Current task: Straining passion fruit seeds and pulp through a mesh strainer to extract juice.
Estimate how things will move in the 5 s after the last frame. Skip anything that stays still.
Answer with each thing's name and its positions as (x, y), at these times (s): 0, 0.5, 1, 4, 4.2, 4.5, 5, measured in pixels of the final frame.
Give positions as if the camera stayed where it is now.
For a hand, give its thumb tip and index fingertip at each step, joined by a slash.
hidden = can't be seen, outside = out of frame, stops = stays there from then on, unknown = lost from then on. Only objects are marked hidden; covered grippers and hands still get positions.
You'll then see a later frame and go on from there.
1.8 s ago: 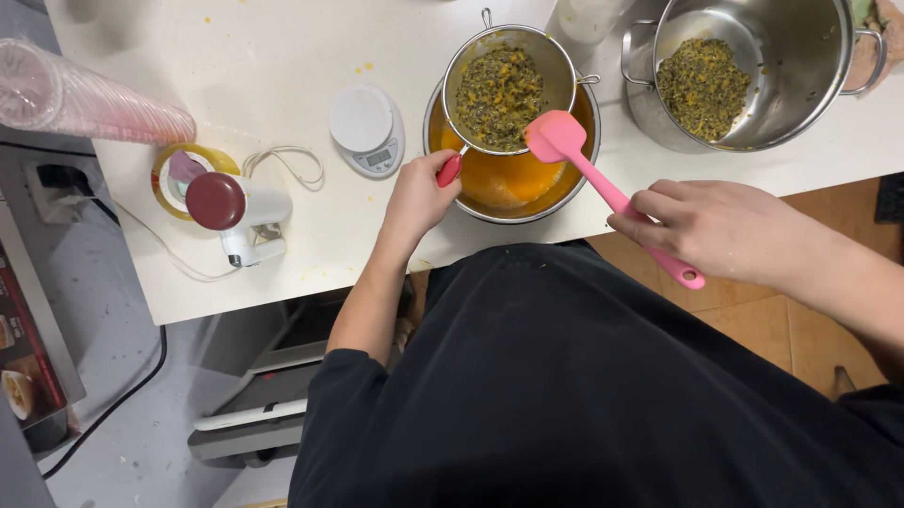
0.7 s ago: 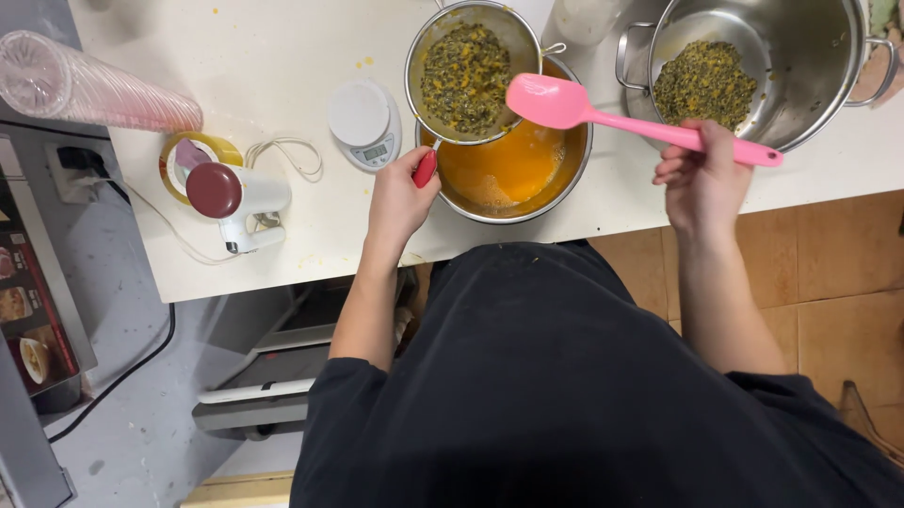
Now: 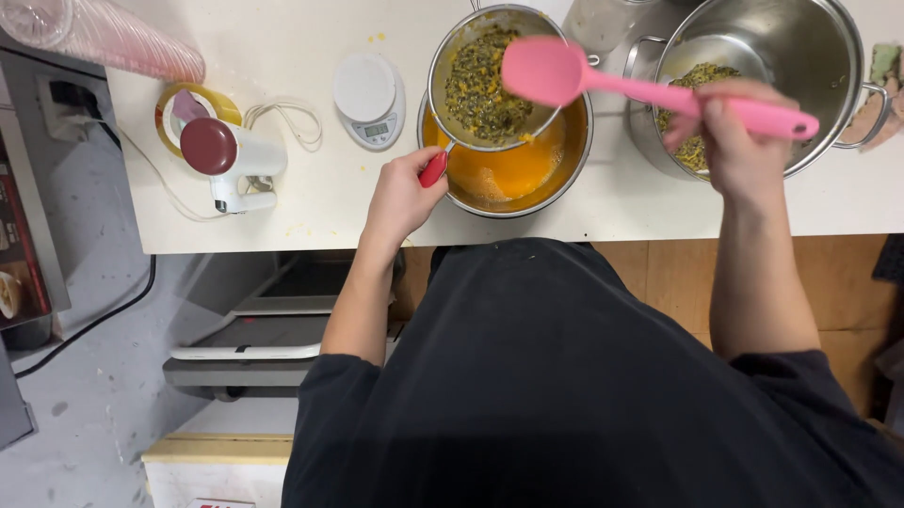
mesh strainer with red handle: (494, 83) (493, 84) (469, 68) hidden (479, 148) (579, 112) (575, 125)
pink silicone spatula: (653, 93) (650, 78) (706, 140) (652, 168) (679, 131) (665, 130) (696, 109)
right hand: (713, 120)/(700, 114) (719, 85)/(704, 86) (797, 186)/(761, 159) (680, 193)/(671, 182) (712, 158)/(700, 144) (695, 138)/(680, 127) (719, 121)/(709, 106)

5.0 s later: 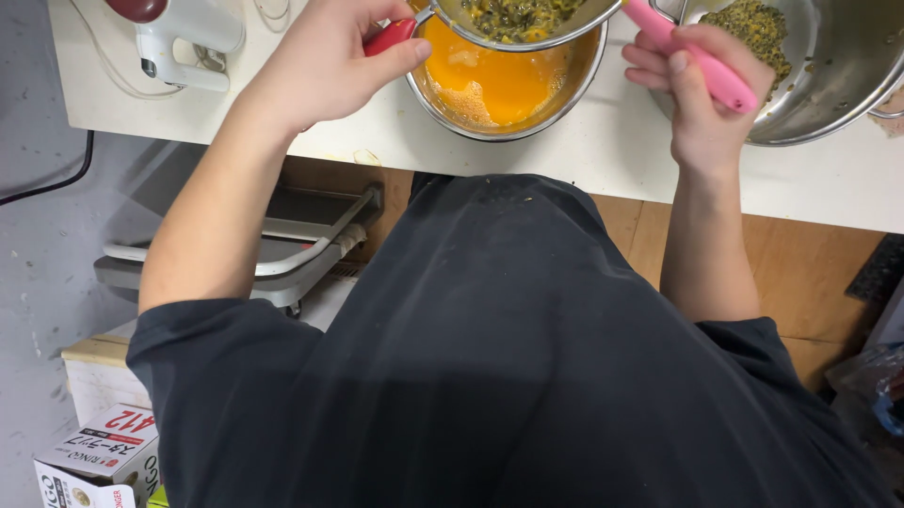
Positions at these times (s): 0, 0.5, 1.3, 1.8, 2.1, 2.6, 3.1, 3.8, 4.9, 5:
mesh strainer with red handle: (516, 17) (506, 9) (495, 16) (513, 15) (487, 14) (496, 48) (487, 45) (472, 35) (484, 26) (489, 31)
pink silicone spatula: (661, 31) (599, 70) (621, 60) (568, 82) (598, 92) (565, 34) (557, 44) (492, 108) (561, 103) (559, 108)
left hand: (421, 54)/(405, 44) (415, 32)/(401, 6) (426, 40)/(417, 6) (454, 36)/(438, 13) (436, 55)/(421, 40) (448, 119)/(438, 104) (443, 127)/(433, 112) (429, 116)/(420, 106) stops
right hand: (682, 48)/(676, 29) (654, 101)/(644, 90) (653, 91)/(643, 75) (597, 114)/(589, 102) (628, 127)/(620, 112) (627, 33)/(606, 39) (571, 4)/(561, 27) (522, 162)/(515, 150) (585, 172)/(572, 138) (570, 176)/(564, 140)

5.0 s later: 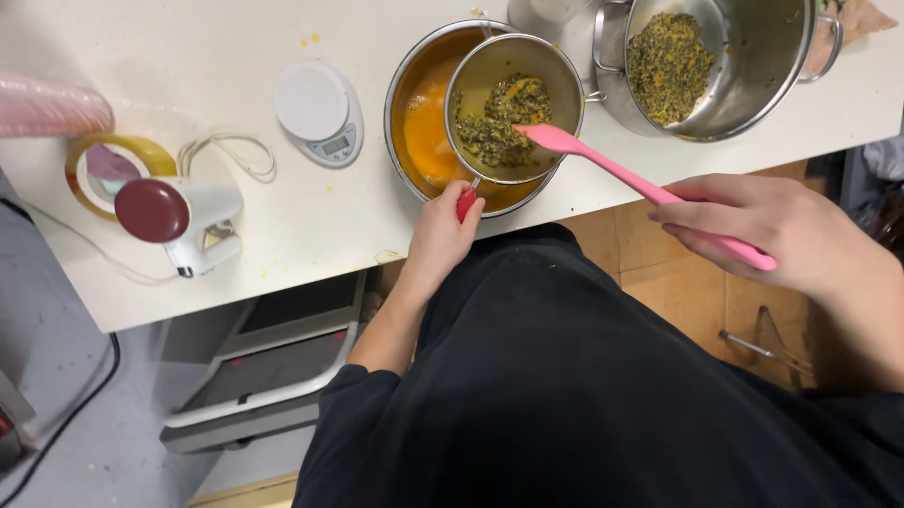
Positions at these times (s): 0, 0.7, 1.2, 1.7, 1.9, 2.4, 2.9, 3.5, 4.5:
mesh strainer with red handle: (511, 113) (754, 26) outside outside outside outside outside outside outside
pink silicone spatula: (640, 185) outside outside outside outside outside outside outside outside
left hand: (482, 198)/(471, 188) (680, 120)/(666, 107) (752, 40)/(743, 22) (738, 36)/(731, 25) (734, 31)/(726, 27) (726, 31)/(719, 24) (724, 18)/(713, 15) (706, 29)/(692, 29) (712, 32)/(703, 16)
right hand: (675, 237)/(657, 210) outside outside outside outside outside outside outside outside

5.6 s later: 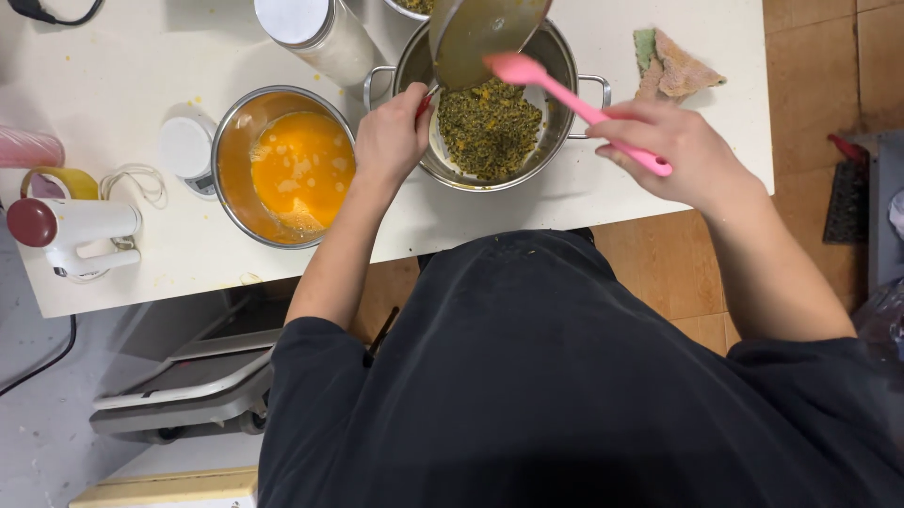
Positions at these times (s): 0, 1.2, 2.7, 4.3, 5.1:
mesh strainer with red handle: (484, 35) (467, 94) (479, 96) (496, 91) (501, 85)
pink silicone spatula: (578, 106) outside outside outside outside
left hand: (430, 107)/(420, 104) (443, 172)/(441, 162) (453, 168)/(457, 164) (449, 159)/(455, 161) (460, 158)/(466, 160)
right hand: (602, 155)/(595, 132) outside outside outside outside

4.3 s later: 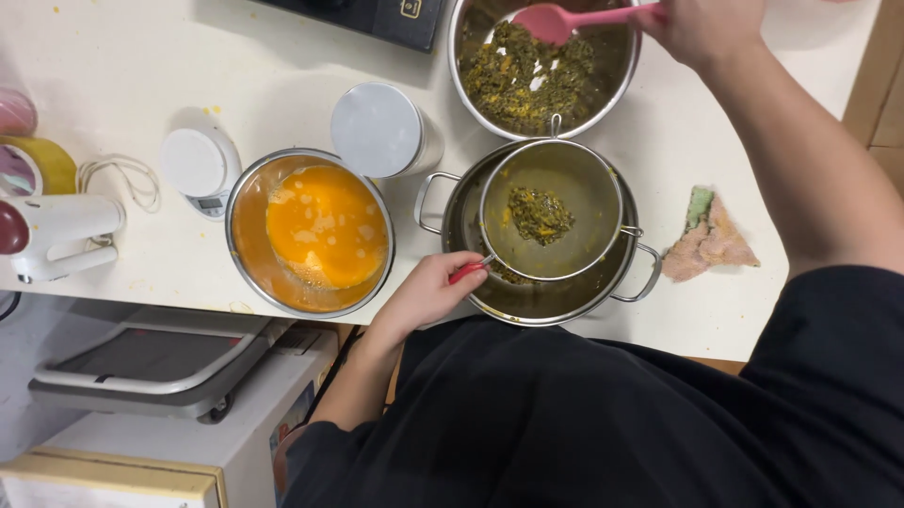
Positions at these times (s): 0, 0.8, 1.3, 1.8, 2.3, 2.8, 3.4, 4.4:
mesh strainer with red handle: (548, 212) (554, 204) (558, 143) (545, 130) (508, 168) (514, 170) (537, 148) (557, 188)
pink silicone spatula: (605, 17) (603, 79) (696, 36) outside (636, 74) (592, 82) (693, 36) (597, 82)
left hand: (483, 273)/(487, 267) (493, 271)/(498, 265) (503, 218)/(507, 212) (495, 221)/(493, 205) (469, 258)/(474, 247) (476, 257)/(481, 247) (495, 234)/(502, 227) (505, 264)/(505, 252)
right hand: (641, 22)/(673, 19) (633, 80)/(649, 94) (750, 58)/(760, 78) (806, 50)/(831, 56) (655, 79)/(697, 65) (619, 91)/(635, 98) (747, 56)/(763, 65) (613, 88)/(641, 88)

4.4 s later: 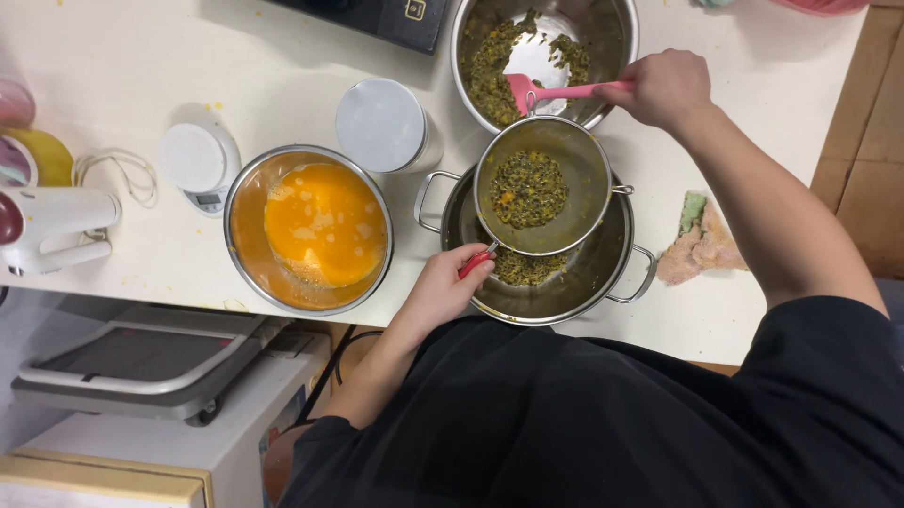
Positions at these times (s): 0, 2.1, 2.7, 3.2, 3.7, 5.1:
mesh strainer with red handle: (541, 190) (150, 321) (120, 279) (154, 249) (169, 256) (182, 260)
pink silicone spatula: (579, 92) hidden hidden (172, 254) (139, 260) (180, 309)
left hand: (490, 265)/(492, 253) (158, 369)/(164, 374) (116, 332)/(126, 336) (153, 306)/(161, 313) (162, 313)/(169, 315) (171, 313)/(181, 313)

